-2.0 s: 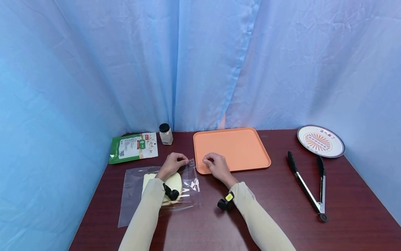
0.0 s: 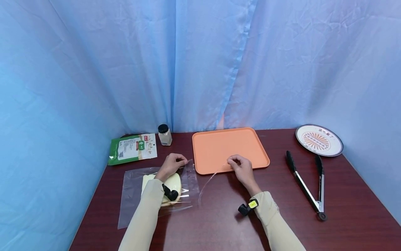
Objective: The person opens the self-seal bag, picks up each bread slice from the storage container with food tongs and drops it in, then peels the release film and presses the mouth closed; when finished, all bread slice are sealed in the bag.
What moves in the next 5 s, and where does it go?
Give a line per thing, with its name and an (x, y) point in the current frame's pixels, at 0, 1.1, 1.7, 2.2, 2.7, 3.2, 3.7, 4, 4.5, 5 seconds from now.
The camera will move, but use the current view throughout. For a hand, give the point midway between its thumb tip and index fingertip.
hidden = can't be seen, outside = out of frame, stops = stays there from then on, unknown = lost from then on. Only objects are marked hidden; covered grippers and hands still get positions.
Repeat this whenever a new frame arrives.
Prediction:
thin clear release film strip: (210, 178) (230, 182) (245, 184) stops
left hand: (191, 161) (191, 161) (191, 161) (191, 160) (182, 152) (175, 157) (172, 164) (172, 168) (171, 170) (169, 171)
right hand: (230, 159) (255, 169) (269, 170) (269, 169) (273, 164) (257, 165) (209, 188) (188, 203) (173, 211) (177, 218)

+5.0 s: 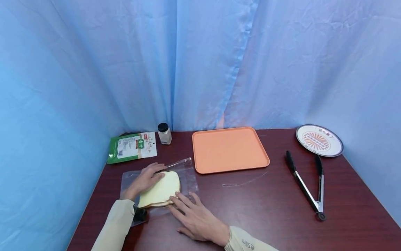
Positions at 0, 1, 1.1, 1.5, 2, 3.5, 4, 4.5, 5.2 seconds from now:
clear self-seal bag with bread slices: (159, 190) (160, 198) (160, 199) (162, 202) (163, 203) (163, 203) (162, 197) (158, 183) (162, 189)
left hand: (169, 170) (158, 179) (157, 181) (151, 194) (147, 202) (149, 183) (146, 178) (131, 176) (132, 186)
right hand: (176, 217) (189, 210) (189, 206) (187, 195) (188, 187) (187, 179) (188, 173) (186, 165) (189, 170)

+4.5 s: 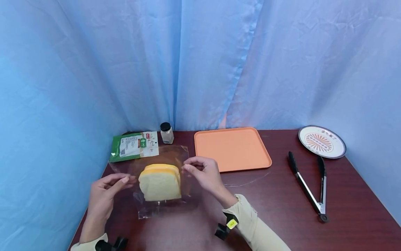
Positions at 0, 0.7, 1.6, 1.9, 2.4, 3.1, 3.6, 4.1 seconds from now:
clear self-seal bag with bread slices: (160, 183) (164, 188) (161, 228) (163, 218) (163, 213) stops
left hand: (134, 175) (134, 185) (130, 212) (147, 194) (149, 176) (150, 173) (148, 172) (147, 170)
right hand: (188, 164) (192, 170) (195, 202) (193, 187) (190, 174) (190, 171) stops

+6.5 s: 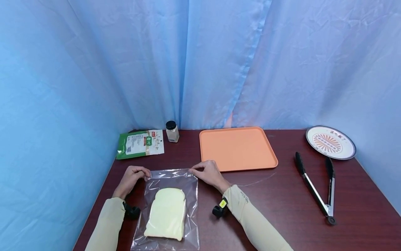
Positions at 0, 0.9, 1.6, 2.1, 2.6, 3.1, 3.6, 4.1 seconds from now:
right hand: (193, 169) (196, 169) (189, 161) (157, 171) (157, 172) (169, 171) (178, 169) unknown

